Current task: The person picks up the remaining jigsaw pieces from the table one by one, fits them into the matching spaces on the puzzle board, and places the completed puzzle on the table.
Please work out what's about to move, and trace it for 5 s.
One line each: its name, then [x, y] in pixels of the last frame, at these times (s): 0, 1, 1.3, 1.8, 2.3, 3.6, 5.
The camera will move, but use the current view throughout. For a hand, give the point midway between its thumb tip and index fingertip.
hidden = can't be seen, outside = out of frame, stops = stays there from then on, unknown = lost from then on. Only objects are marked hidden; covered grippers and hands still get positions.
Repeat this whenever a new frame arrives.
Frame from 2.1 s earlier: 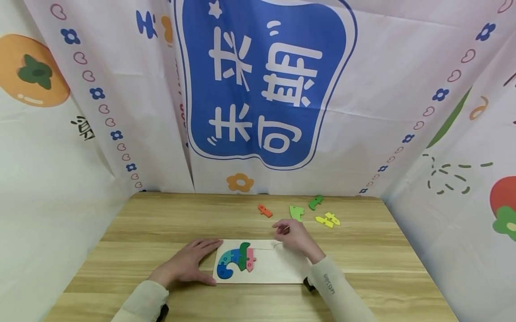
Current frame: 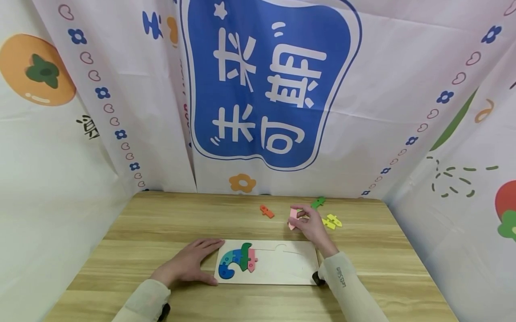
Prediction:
light pink puzzle piece: [293, 219] [291, 215] [290, 216] [285, 220] [266, 242] [259, 258] [259, 259]
right hand: [283, 212] [280, 215] [280, 214] [276, 217] [258, 239] [250, 256] [250, 257]

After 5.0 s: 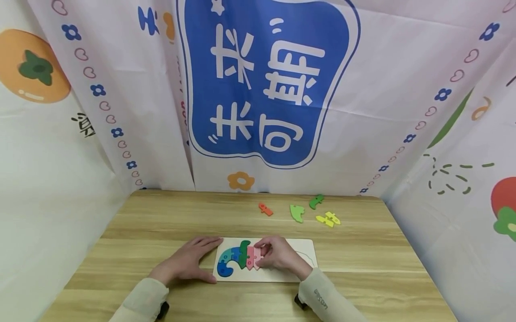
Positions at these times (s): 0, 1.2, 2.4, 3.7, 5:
orange puzzle piece: [265, 209] [265, 209] [276, 224] [278, 205] [277, 214]
right hand: [248, 256] [261, 216] [270, 226] [271, 210] [271, 209]

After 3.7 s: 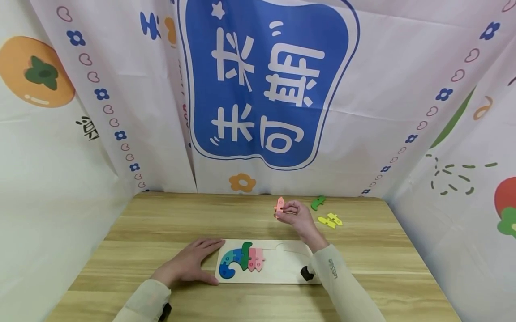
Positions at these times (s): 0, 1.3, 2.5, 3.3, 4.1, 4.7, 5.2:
orange puzzle piece: [280, 207] [279, 215] [277, 219] [269, 251] [266, 259] stops
right hand: [272, 211] [272, 210] [271, 213] [263, 245] [259, 253] stops

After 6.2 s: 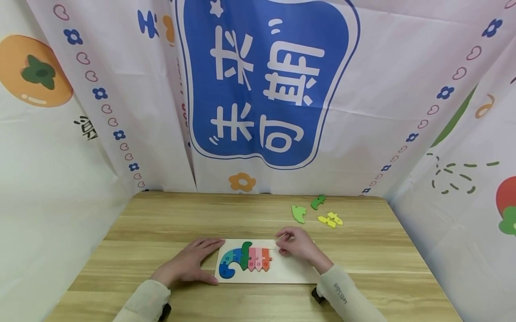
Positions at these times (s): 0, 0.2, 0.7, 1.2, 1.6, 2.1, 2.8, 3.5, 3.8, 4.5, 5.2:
yellow puzzle piece: [327, 222] [327, 222] [326, 221] [325, 220] [325, 220] [321, 221] [318, 217] [310, 216] [306, 214] [308, 215] [307, 209]
right hand: [269, 240] [276, 233] [296, 219] [318, 219] [316, 221] [315, 223] [314, 213] [307, 210] [305, 209] [305, 211] [300, 207]

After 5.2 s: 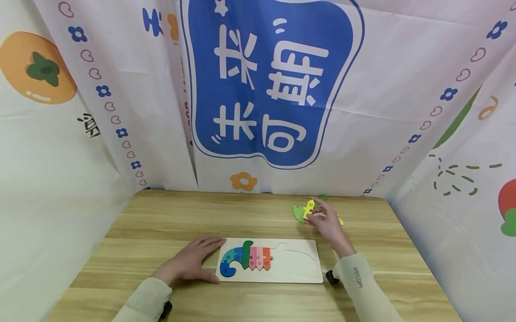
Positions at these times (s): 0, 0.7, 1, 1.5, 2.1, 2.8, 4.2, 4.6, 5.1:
yellow puzzle piece: [309, 209] [306, 209] [307, 208] [306, 209] [303, 208] [301, 209] [303, 219] [299, 218] [297, 219]
right hand: [301, 207] [299, 206] [300, 205] [299, 204] [298, 208] [299, 206] [296, 212] [292, 213] [290, 215]

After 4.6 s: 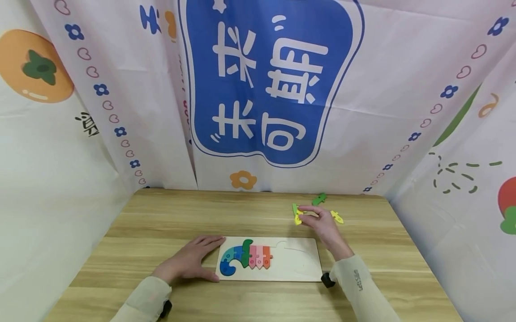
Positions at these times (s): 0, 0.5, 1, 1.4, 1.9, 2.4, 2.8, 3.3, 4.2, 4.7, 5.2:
yellow puzzle piece: [298, 216] [296, 218] [290, 224] [283, 237] [279, 246] [275, 253] stops
right hand: [291, 212] [289, 214] [283, 220] [276, 232] [272, 242] [268, 249] [266, 251] stops

